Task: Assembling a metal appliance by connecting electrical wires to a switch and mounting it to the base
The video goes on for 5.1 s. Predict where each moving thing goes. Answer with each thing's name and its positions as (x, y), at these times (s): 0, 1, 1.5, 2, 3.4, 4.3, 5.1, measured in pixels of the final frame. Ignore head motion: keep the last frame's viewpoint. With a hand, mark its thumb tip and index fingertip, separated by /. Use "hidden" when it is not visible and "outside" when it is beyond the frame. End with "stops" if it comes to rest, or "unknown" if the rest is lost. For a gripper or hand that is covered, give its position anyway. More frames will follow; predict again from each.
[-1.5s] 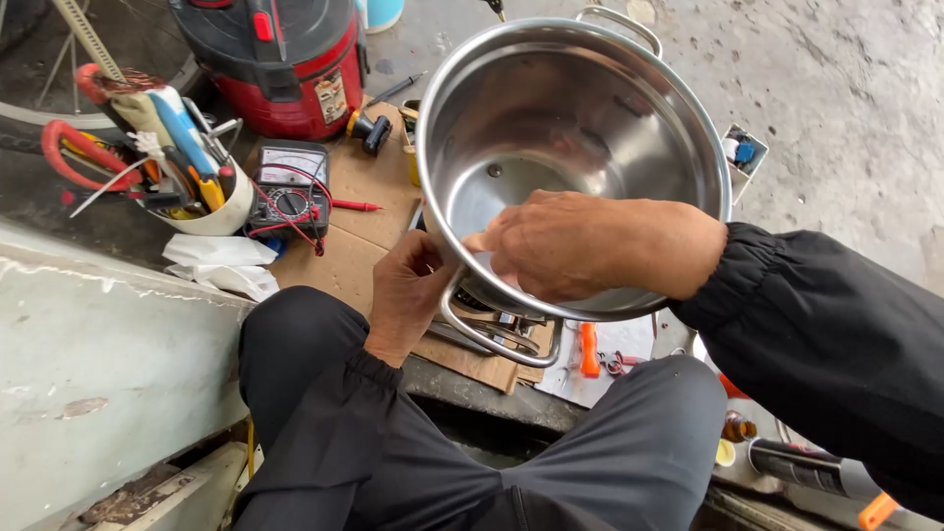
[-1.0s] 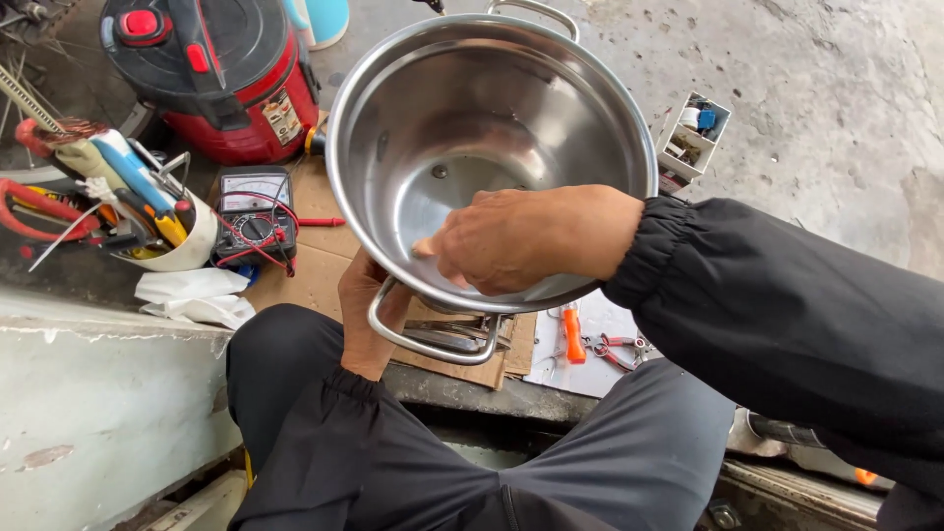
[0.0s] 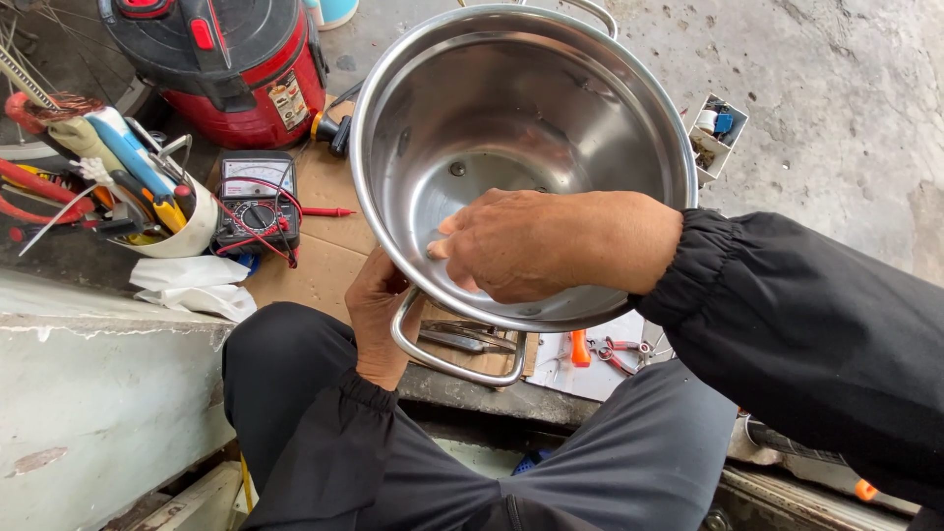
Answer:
crumpled off-white rag: hidden (608, 249) (642, 279) (667, 337) (660, 280) stops
orange-handled knife: (866, 488) (866, 488) (866, 488) (866, 488) (866, 488) (866, 488) (925, 469)
left hand: (441, 265)/(431, 256) (530, 423)/(532, 377) (629, 278)/(622, 272) (662, 339)/(659, 343) (647, 280)/(639, 237) (767, 372)/(772, 376) (787, 367)/(780, 366)
right hand: (478, 253)/(472, 289) (635, 261)/(626, 252) (641, 294)/(642, 294) (680, 360)/(664, 338) (665, 352)/(665, 349) (797, 388)/(785, 374) (941, 463)/(936, 468)

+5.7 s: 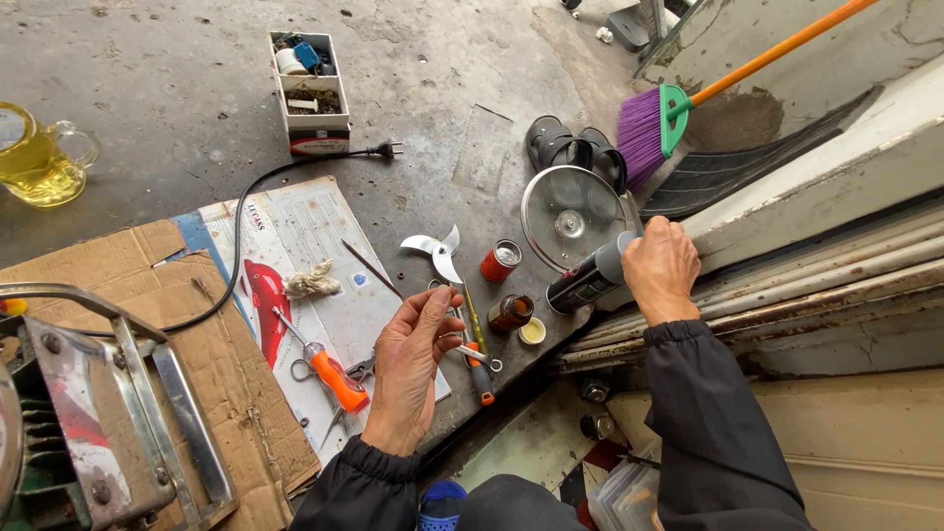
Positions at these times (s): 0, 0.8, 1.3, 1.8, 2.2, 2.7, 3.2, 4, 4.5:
orange-handled knife: (588, 284) (495, 356) (477, 345) (477, 345) (530, 319) (637, 204) (638, 211) (638, 237) (638, 237)
small metal bolt: (451, 291) (416, 314) (429, 315) (428, 314) (441, 313) (453, 314) (458, 317) (475, 349) (473, 351)
left hand: (442, 302)/(452, 292) (398, 316)/(415, 306) (423, 329)/(429, 309) (425, 322)/(417, 301) (445, 332)/(427, 293) (456, 331)/(435, 289) (459, 336)/(436, 291) (462, 368)/(457, 311) (459, 371)/(454, 328)
right hand: (644, 240)/(650, 242) (504, 360)/(491, 337) (494, 354)/(479, 341) (495, 356)/(485, 340) (543, 341)/(535, 318) (647, 222)/(650, 214) (649, 225)/(663, 209) (498, 356)/(489, 341) (493, 365)/(489, 347)

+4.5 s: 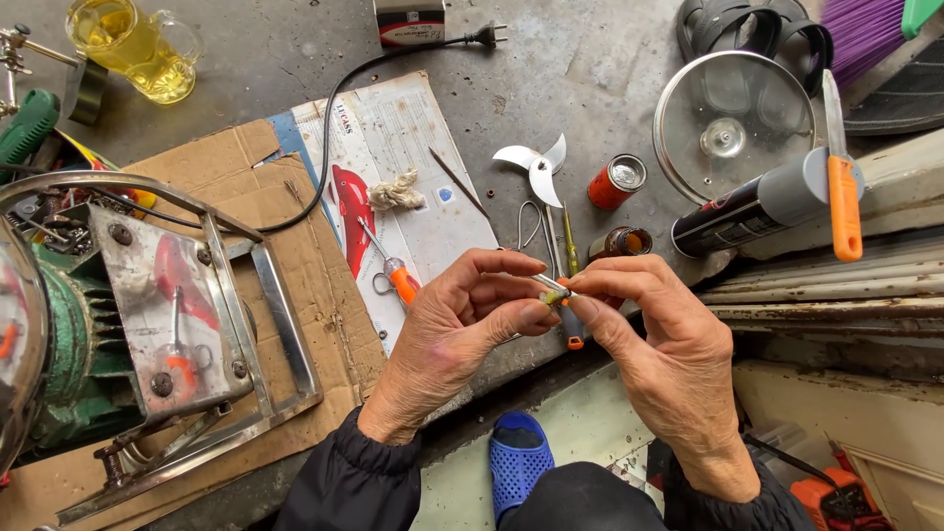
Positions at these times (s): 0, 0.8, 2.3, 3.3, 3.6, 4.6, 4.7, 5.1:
small metal bolt: (556, 296) (534, 293) (549, 301) (546, 293) (528, 277) (516, 274) stops
left hand: (535, 317)/(536, 265) (515, 311)/(528, 275) (532, 308)/(555, 293) (532, 305)/(548, 304) (517, 291)/(539, 284) (500, 284)/(520, 282) stops
right hand: (578, 316)/(576, 294) (540, 326)/(532, 286) (558, 327)/(555, 299) (552, 320)/(534, 294) (536, 318)/(526, 273) (535, 315)/(516, 278) stops

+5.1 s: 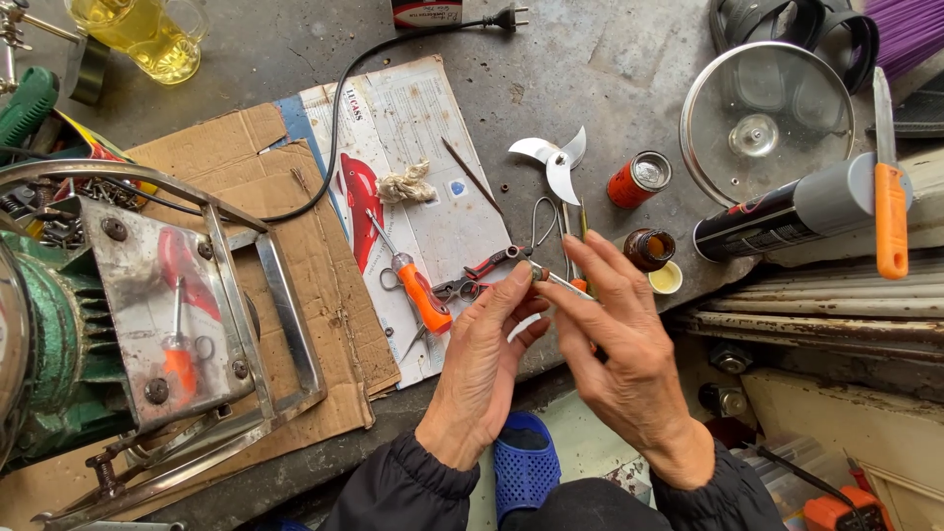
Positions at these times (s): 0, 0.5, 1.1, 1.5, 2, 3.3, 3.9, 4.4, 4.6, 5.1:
small metal bolt: (537, 271) (549, 303) (551, 300) (458, 277) (401, 281) outside outside outside outside (170, 494)
left hand: (517, 280)/(539, 281) (535, 310)/(549, 318) (538, 315)/(554, 312) (448, 277)/(462, 284) (379, 287)/(408, 285) outside/(106, 519) outside outside/(105, 519) outside/(148, 503) outside/(207, 472)
right hand: (560, 320)/(540, 283) (547, 337)/(540, 307) (544, 332)/(542, 303) (509, 253)/(512, 231) (486, 189)/(484, 179) (263, 229)/(262, 209) (295, 332)/(288, 305) (231, 371)/(247, 363) (209, 290)/(234, 286) (219, 258)/(227, 252)

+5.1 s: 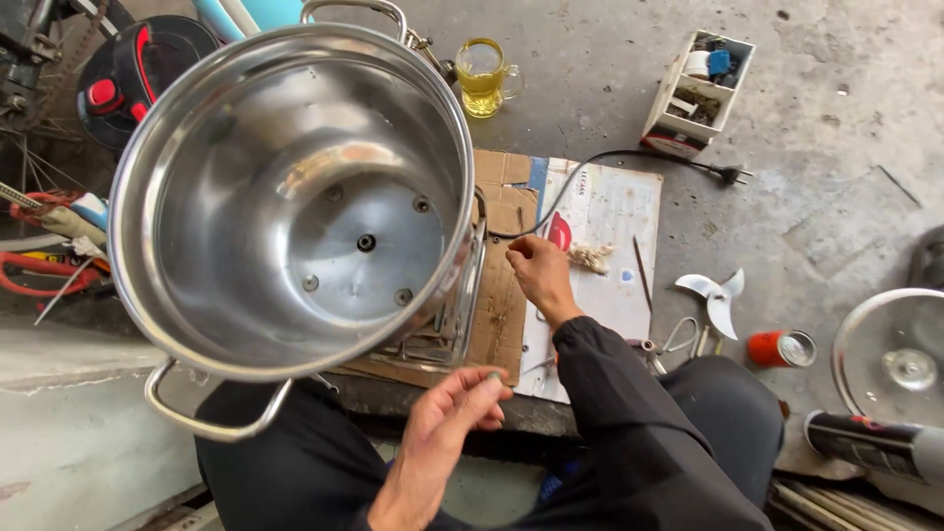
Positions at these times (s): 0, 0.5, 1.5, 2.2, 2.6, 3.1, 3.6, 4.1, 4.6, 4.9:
small metal bolt: (496, 376) (482, 383) (501, 370) (505, 371) (518, 374) (525, 382) (517, 395) (513, 438) (478, 483) (249, 374)
left hand: (491, 390)/(506, 376) (477, 398)/(492, 383) (501, 399)/(513, 368) (519, 392)/(504, 358) (521, 395)/(513, 364) (524, 403)/(524, 375) (511, 439)/(503, 367) (491, 486)/(494, 416) outside/(454, 485) (257, 422)/(246, 307)
right hand: (511, 252)/(512, 249) (500, 233)/(500, 231) (596, 325)/(584, 330) (549, 343)/(540, 354) (547, 358)/(537, 361) (542, 378)/(531, 380) (533, 395)/(533, 392) (535, 430)/(534, 427) (503, 461)/(494, 458) (505, 286)/(489, 271)

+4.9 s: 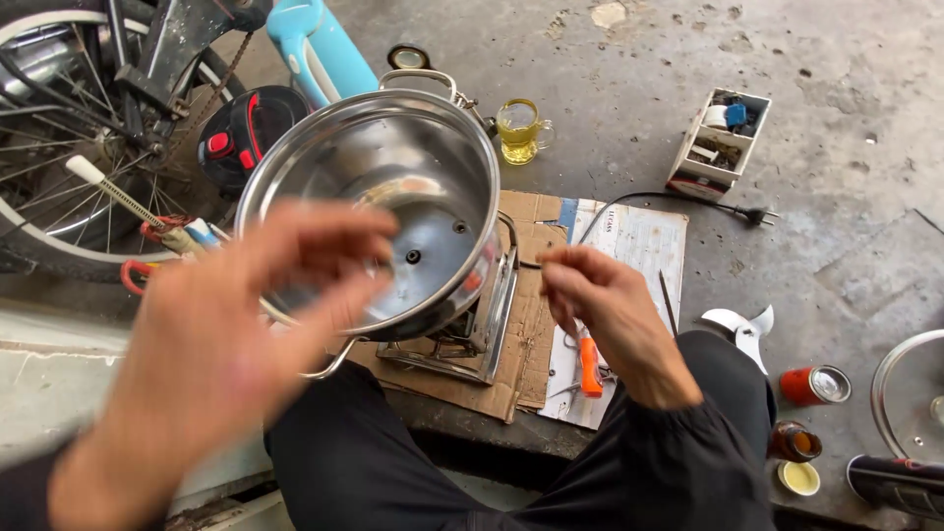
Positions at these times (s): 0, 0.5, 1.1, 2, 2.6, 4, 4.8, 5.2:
left hand: (381, 302)/(385, 225) (440, 209)/(448, 190) (451, 225)/(452, 212) (472, 237)/(474, 218) (491, 226)/(469, 221) (469, 238)/(470, 231) (474, 235)/(472, 230) (471, 233)/(464, 226)
right hand: (549, 274)/(536, 265) (538, 259)/(543, 258) (537, 264)/(541, 261) (520, 245)/(520, 246) (514, 227)/(510, 222) (498, 248)/(476, 241) (499, 244)/(486, 235) (498, 235)/(489, 232)

